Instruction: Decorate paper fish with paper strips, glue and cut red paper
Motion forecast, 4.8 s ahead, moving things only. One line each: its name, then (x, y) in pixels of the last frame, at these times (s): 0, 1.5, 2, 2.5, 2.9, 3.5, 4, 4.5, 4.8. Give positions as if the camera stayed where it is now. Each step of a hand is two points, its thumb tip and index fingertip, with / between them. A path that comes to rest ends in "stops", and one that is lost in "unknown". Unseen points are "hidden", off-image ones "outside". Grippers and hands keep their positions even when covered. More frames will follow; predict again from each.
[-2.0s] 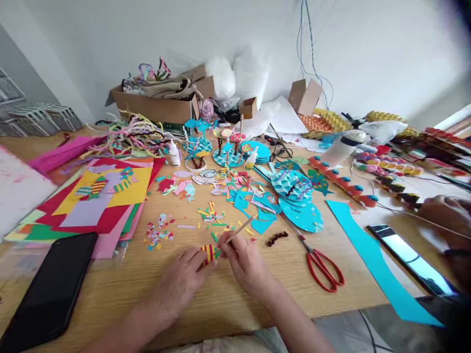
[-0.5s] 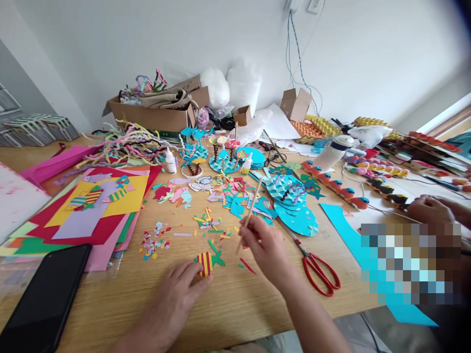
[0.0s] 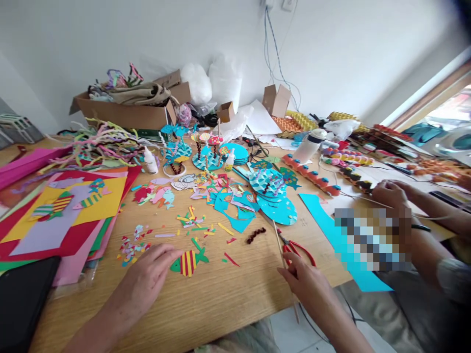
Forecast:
red paper strip: (231, 259) (231, 259) (231, 259) (231, 258) (231, 257) (227, 256) (223, 255) (212, 257) (211, 255)
left hand: (165, 260)/(186, 254) (176, 223)/(187, 221) (174, 228)/(185, 226) (175, 231)/(187, 232) (177, 232)/(188, 232) (178, 233)/(189, 233) (217, 251)/(219, 248) (210, 250)/(213, 250) (208, 247)/(206, 255)

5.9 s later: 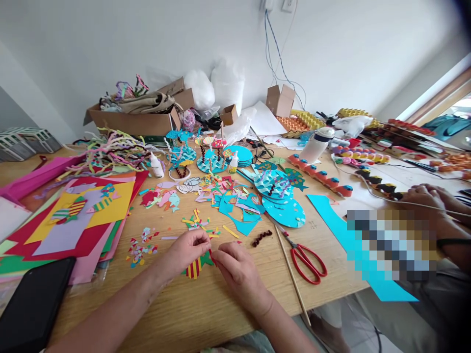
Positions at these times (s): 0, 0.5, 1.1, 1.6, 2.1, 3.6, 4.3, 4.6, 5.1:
left hand: (211, 244)/(207, 249) (207, 248)/(205, 252) (206, 248)/(204, 252) (202, 253)/(200, 257) (200, 251)/(200, 258) (200, 250)/(200, 257) (200, 250)/(200, 258) (200, 251)/(200, 258) (199, 250)/(201, 255)
right hand: (218, 257)/(210, 259) (213, 260)/(207, 264) (212, 260)/(207, 265) (207, 264)/(205, 270) (206, 267)/(204, 274) (204, 267)/(204, 274) (204, 268)/(204, 275) stops

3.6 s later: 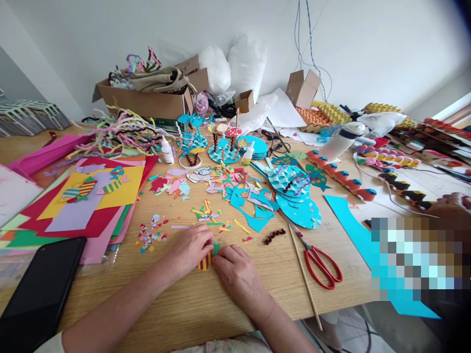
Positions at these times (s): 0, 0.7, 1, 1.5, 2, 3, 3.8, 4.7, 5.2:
thin wooden stick: (304, 275) (304, 275) (304, 275) (304, 275) (304, 275) (328, 250) (224, 221) (217, 214) (217, 214)
left hand: (210, 242)/(210, 250) (210, 242)/(210, 250) (209, 243)/(209, 250) (209, 242)/(211, 247) (208, 234)/(215, 239) (193, 271)/(215, 263) (200, 273)/(213, 264) stops
right hand: (214, 260)/(213, 266) (215, 261)/(213, 267) (214, 261)/(213, 267) (212, 264)/(210, 267) (285, 260)/(284, 265) (297, 258)/(290, 253) (214, 238)/(214, 249) (211, 229)/(212, 239) (211, 229)/(212, 241)

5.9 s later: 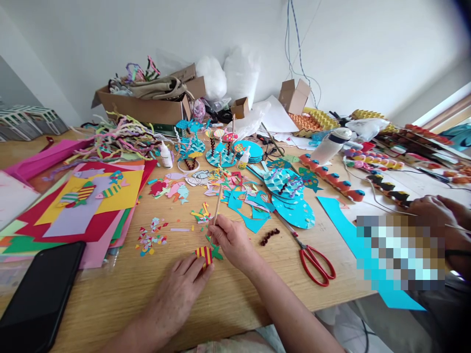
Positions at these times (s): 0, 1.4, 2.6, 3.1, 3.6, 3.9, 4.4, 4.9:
thin wooden stick: (216, 212) (301, 268) stops
left hand: (200, 275)/(213, 266) (184, 280)/(211, 274) (198, 231)/(209, 232) (194, 231)/(205, 233) (195, 232)/(205, 233) (196, 233)/(207, 235) (205, 225)/(215, 225) (211, 218)/(212, 225)
right hand: (211, 227)/(211, 237) (294, 260)/(299, 274) (230, 231)/(226, 233) stops

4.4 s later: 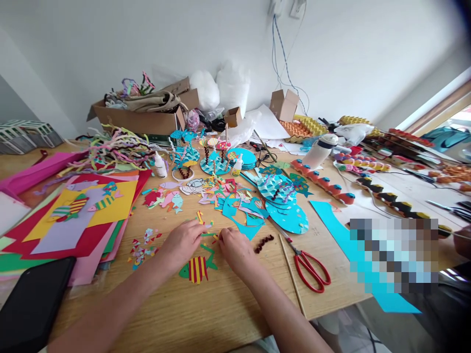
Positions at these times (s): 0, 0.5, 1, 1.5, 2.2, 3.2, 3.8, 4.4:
short yellow paper strip: (217, 237) (217, 236) (214, 226) (221, 225) (230, 234) (211, 254) hidden hidden
left hand: (199, 234)/(208, 234) (205, 227)/(207, 234) (207, 224)/(210, 228) (210, 217)/(212, 223) (221, 230)/(210, 237) (208, 255)/(207, 261) (205, 258)/(206, 266) (205, 257)/(206, 265)
right hand: (224, 239)/(221, 240) (223, 236)/(219, 239) (217, 229)/(214, 229) (224, 224)/(221, 231) (231, 237)/(228, 244) (212, 263)/(209, 268) (208, 266)/(206, 271) (208, 267)/(206, 271)

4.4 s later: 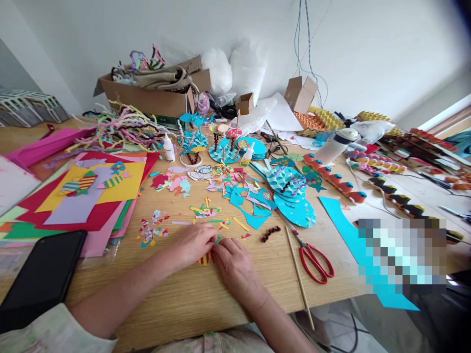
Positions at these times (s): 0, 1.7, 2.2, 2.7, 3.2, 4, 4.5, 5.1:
thin wooden stick: (299, 276) (299, 276) (299, 276) (299, 276) (299, 276) (325, 273) (263, 217) (232, 216)
right hand: (215, 250)/(212, 254) (221, 249)/(215, 254) (216, 243)/(213, 245) (216, 243)/(214, 245) (230, 243)/(229, 247) (321, 275)/(323, 282) (239, 229)/(232, 236) (219, 234)/(217, 241)

